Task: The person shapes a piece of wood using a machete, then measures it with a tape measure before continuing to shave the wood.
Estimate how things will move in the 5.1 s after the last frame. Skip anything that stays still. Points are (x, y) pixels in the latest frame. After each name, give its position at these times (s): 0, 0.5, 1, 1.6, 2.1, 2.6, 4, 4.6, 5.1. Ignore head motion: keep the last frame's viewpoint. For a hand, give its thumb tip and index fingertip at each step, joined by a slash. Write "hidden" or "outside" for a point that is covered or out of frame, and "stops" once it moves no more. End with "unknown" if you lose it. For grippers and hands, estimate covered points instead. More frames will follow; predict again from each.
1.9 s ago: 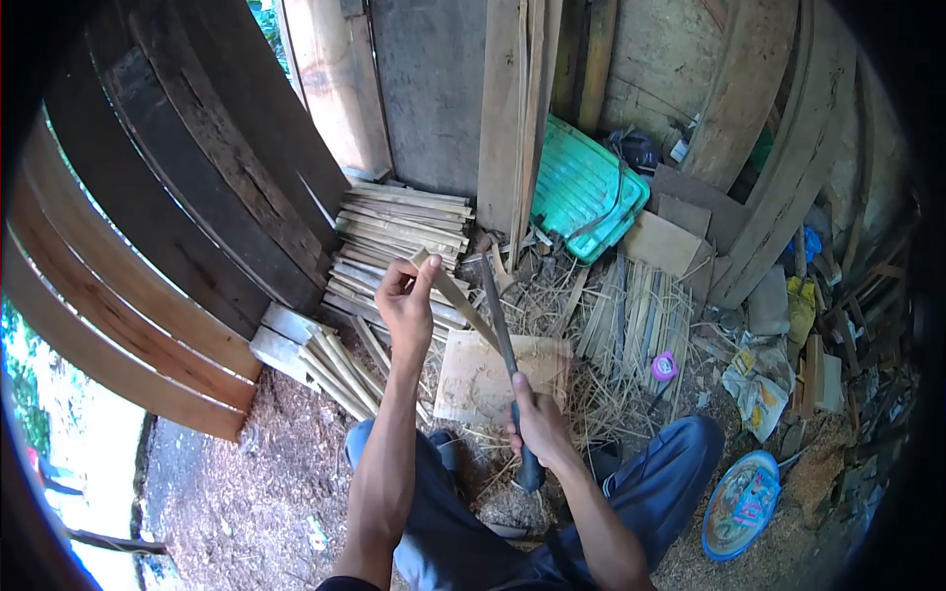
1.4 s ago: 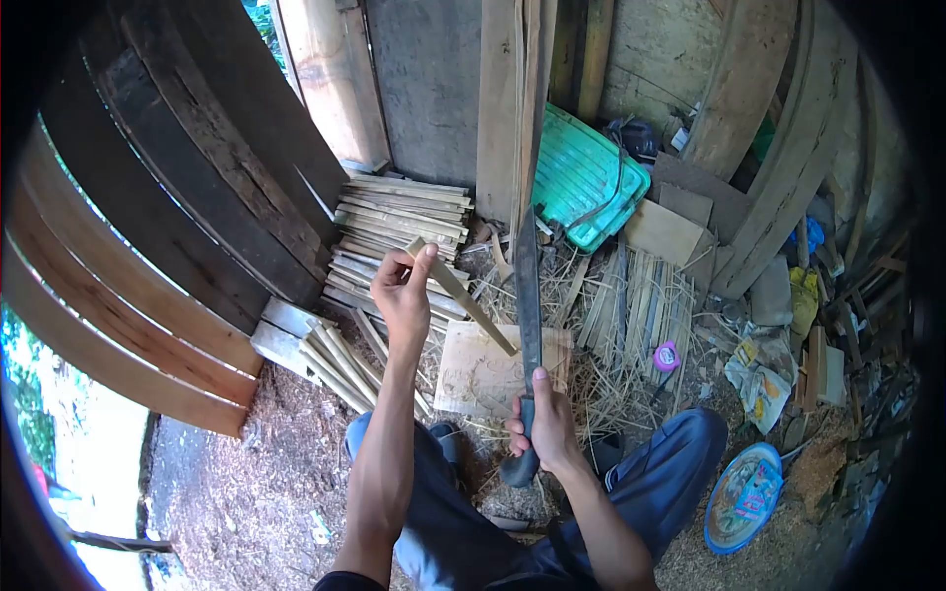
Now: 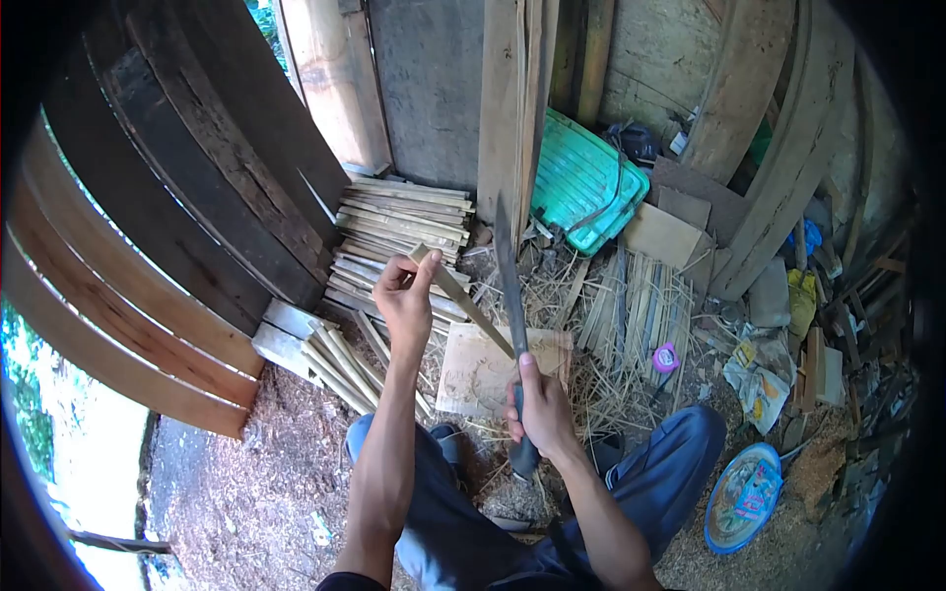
machete with dark handle: (519, 338) (495, 351) (496, 373) (526, 391) (581, 300) (658, 251) (571, 318) (514, 353) (533, 355)
flat bamboo strip: (466, 303) (464, 304) (467, 308) (465, 305) (515, 281) (548, 283) (487, 299) (466, 301) (461, 303)
left hand: (436, 255)/(431, 273) (428, 252)/(423, 271) (428, 256)/(423, 277) (425, 255)/(426, 267) (516, 290)/(520, 283) (550, 287)/(561, 259) (460, 250)/(478, 253) (410, 262)/(438, 278) (396, 263)/(431, 280)
right hand: (528, 356)/(515, 401) (500, 359)/(500, 399) (497, 372)/(501, 411) (525, 406)/(535, 418) (563, 330)/(568, 336) (631, 255)/(623, 260) (573, 335)/(567, 364) (524, 356)/(527, 396) (539, 364)/(548, 399)

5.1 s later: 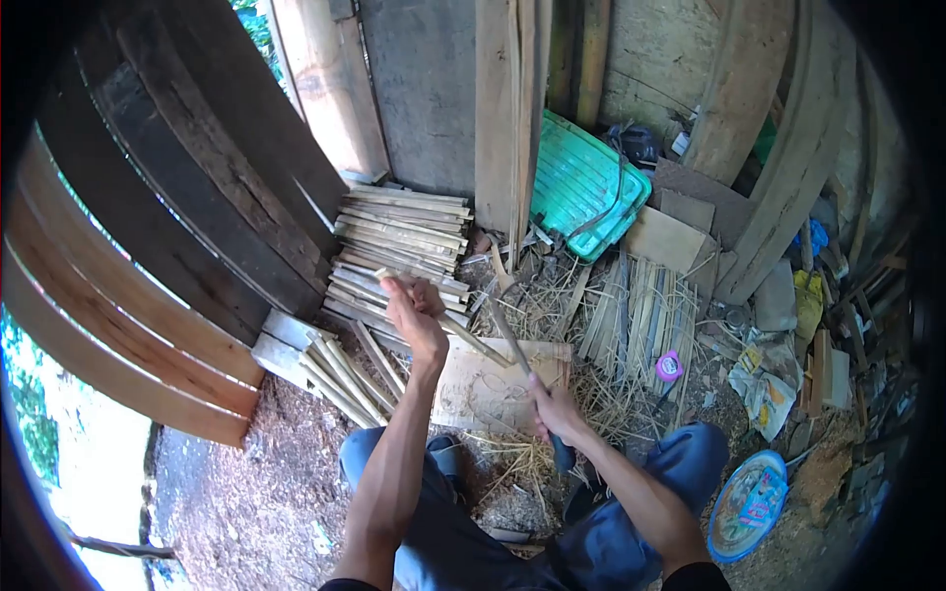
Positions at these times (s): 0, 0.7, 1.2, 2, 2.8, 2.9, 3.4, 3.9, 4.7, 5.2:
machete with dark handle: (528, 371) (522, 399) (521, 398) (521, 394) (525, 404) (528, 402) (529, 400) (527, 400) (525, 403) (513, 390)
left hand: (379, 282)/(417, 298) (411, 285)/(444, 306) (392, 291)/(430, 310) (399, 281)/(431, 302) (377, 288)/(415, 312) (372, 290)/(415, 315) (377, 298)/(424, 321) (375, 291)/(419, 314) (371, 296)/(414, 318) (397, 284)/(423, 303)
right hand: (534, 380)/(543, 416) (529, 404)/(535, 432) (527, 403)/(538, 433) (526, 398)/(533, 430) (527, 413)/(534, 441) (533, 405)/(533, 438) (531, 408)/(532, 437) (533, 407)/(537, 441) (531, 410)/(537, 443) (520, 397)/(524, 425)

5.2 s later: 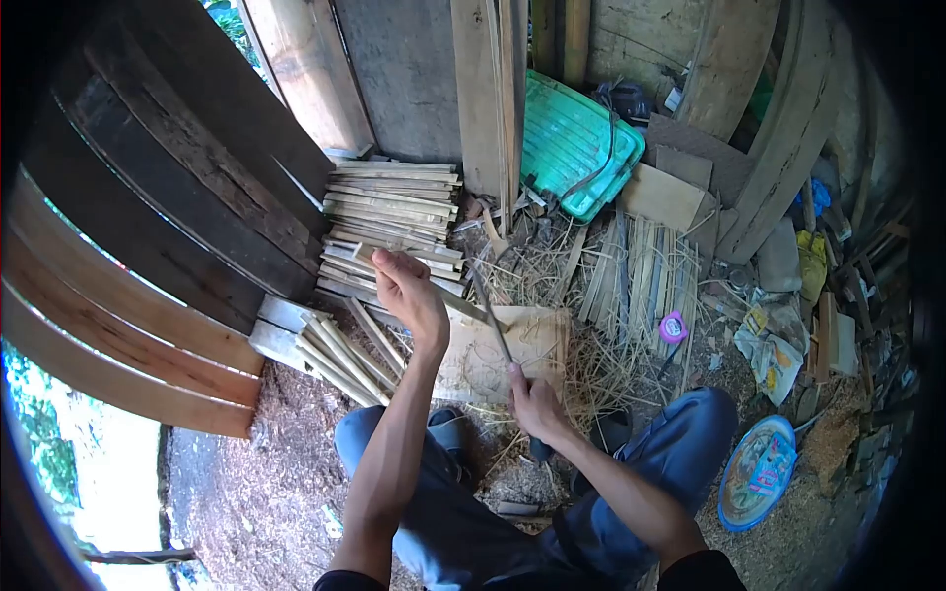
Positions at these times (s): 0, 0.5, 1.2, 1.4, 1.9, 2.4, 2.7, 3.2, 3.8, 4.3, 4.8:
machete with dark handle: (508, 359) (511, 360) (518, 369) (513, 369) (516, 370) (564, 299) (608, 242) (630, 244) (667, 254) (638, 279) (590, 323)
flat bamboo strip: (433, 291) (436, 299) (428, 300) (431, 298) (430, 296) (459, 256) (522, 264) (554, 284) (561, 242) (502, 237) (469, 275)
left hand: (371, 255)/(403, 272) (368, 262)/(401, 284) (358, 264)/(390, 283) (363, 261)/(398, 281) (362, 254)/(397, 274) (469, 271)/(471, 260) (524, 266)/(523, 255) (548, 291)/(548, 281) (471, 243)/(410, 217) (404, 226)/(400, 218) (437, 229)/(441, 225)
right hand: (515, 366)/(522, 396) (514, 368)/(525, 413) (518, 380)/(530, 410) (516, 380)/(531, 403) (518, 377)/(533, 403) (545, 331)/(565, 343) (581, 254)/(573, 262) (605, 253)/(594, 255) (647, 242)/(640, 244) (627, 248)/(623, 267) (562, 317)/(577, 333)

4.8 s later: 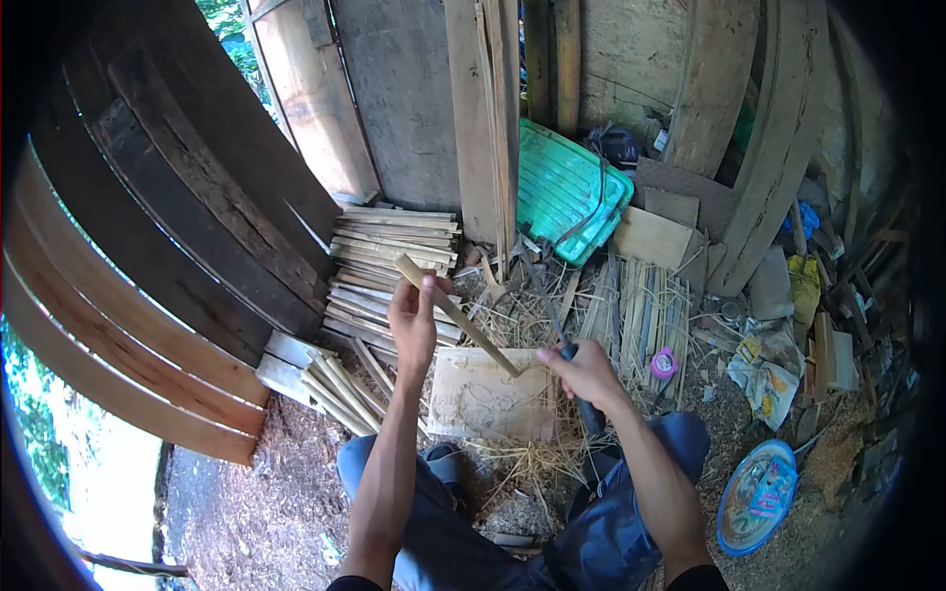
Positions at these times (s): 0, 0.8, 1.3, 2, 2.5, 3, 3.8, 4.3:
machete with dark handle: (569, 359) (477, 364) (503, 380) (468, 378) (471, 394) (470, 373) (478, 383) (477, 388)
flat bamboo strip: (460, 318) (447, 344) (441, 338) (428, 334) (426, 347) (435, 334) (419, 342) (420, 337)
left hand: (431, 278)/(436, 274) (391, 292)/(406, 326) (388, 280)/(401, 311) (367, 294)/(386, 316) (348, 316)/(366, 335) (368, 296)/(384, 320) (323, 310)/(349, 329) (335, 299)/(353, 318)
right hand: (543, 354)/(558, 368) (493, 378)/(508, 425) (514, 392)/(521, 430) (480, 392)/(493, 433) (467, 394)/(483, 431) (483, 383)/(489, 427) (480, 386)/(490, 424) (483, 392)/(499, 425)

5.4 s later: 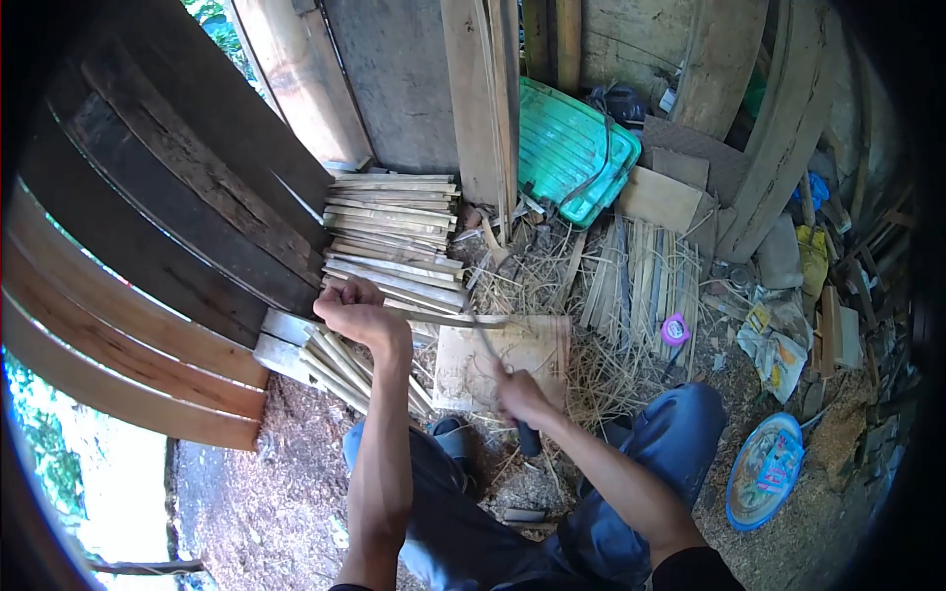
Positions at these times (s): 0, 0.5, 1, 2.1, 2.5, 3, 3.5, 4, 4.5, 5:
machete with dark handle: (495, 362) (527, 382) (526, 371) stops
flat bamboo strip: (418, 316) (418, 298) (427, 279) (455, 278) (492, 337) (507, 349) stops
pink and blue tape measure: (676, 329) (676, 329) (676, 329) (676, 329) (676, 329) (676, 329) (676, 329) (675, 324) (657, 293) (516, 341)
left hand: (325, 288)/(347, 302) (314, 260)/(350, 266) (431, 277)/(422, 270) (362, 258)/(345, 253) (421, 339)/(405, 330) (422, 339)/(405, 329) (668, 309)/(667, 303) (672, 324)/(669, 312) (655, 264)/(647, 271) (444, 327)/(438, 331)
right hand: (496, 362)/(502, 401) (521, 379)/(530, 397) (531, 397)/(543, 372) (563, 318)/(561, 299) (588, 337)/(582, 335) (588, 344)/(586, 324) (696, 337)/(700, 327) (667, 341)/(685, 316) (651, 305)/(666, 260) (507, 360)/(513, 319)

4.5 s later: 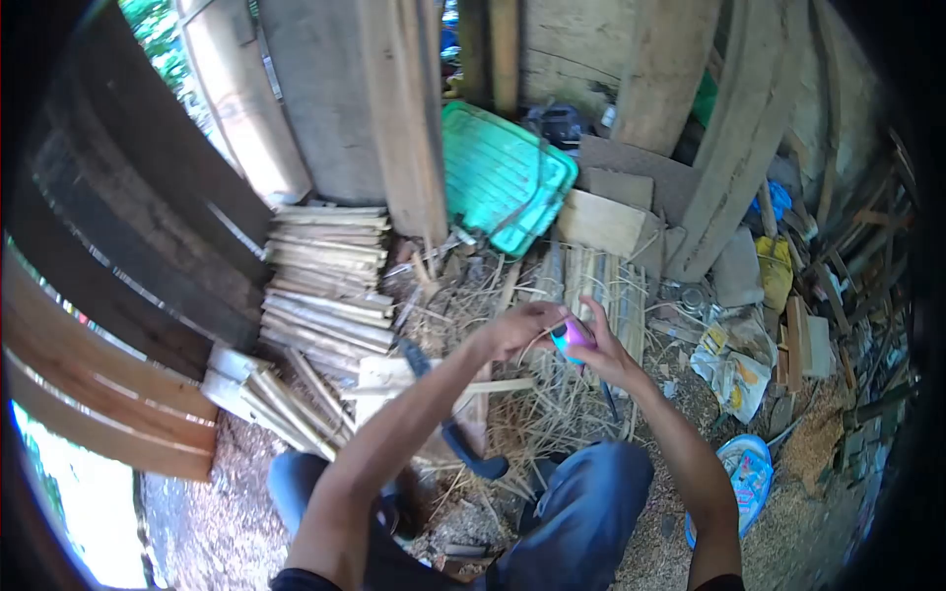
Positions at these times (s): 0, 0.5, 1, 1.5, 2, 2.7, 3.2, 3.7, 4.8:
pink and blue tape measure: (572, 338) (414, 393) (510, 381) (530, 375) (532, 371) (549, 372) (561, 376) (505, 339) (614, 418)
left hand: (565, 308)/(561, 313) (342, 379)/(339, 381) (326, 389)/(326, 390) (342, 386)/(341, 387) (343, 387)/(339, 384) (346, 388)/(342, 383) (342, 387)/(339, 384) (377, 334)/(375, 327) (605, 416)/(601, 407)
right hand: (562, 353)/(586, 299) (401, 414)/(416, 368) (495, 402)/(502, 375) (516, 391)/(523, 369) (515, 387)/(522, 369) (537, 387)/(542, 368) (555, 392)/(554, 372) (498, 371)/(503, 326) (626, 417)/(622, 411)

